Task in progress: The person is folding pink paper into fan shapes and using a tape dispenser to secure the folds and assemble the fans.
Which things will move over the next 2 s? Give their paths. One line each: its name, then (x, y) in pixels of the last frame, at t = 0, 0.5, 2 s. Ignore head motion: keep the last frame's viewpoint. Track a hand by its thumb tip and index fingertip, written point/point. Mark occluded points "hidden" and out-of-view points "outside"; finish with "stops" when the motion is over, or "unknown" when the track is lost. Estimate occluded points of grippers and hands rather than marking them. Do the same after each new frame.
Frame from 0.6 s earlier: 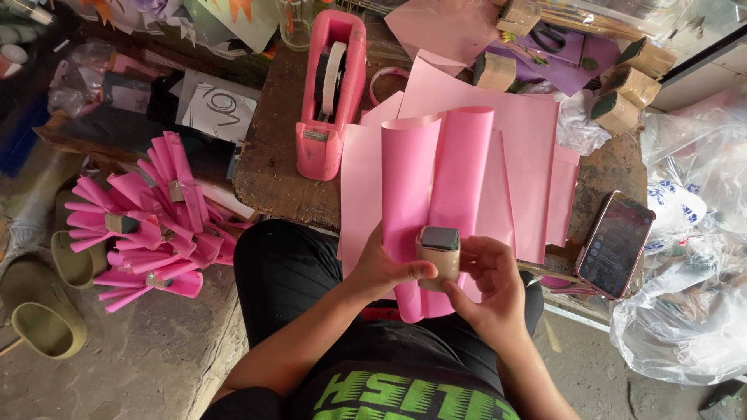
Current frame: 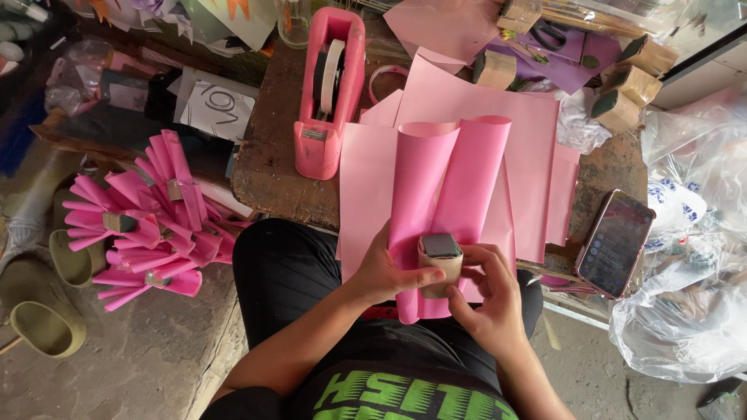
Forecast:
right hand: (454, 286)/(457, 254) (445, 274)/(461, 253) (444, 317)/(509, 232)

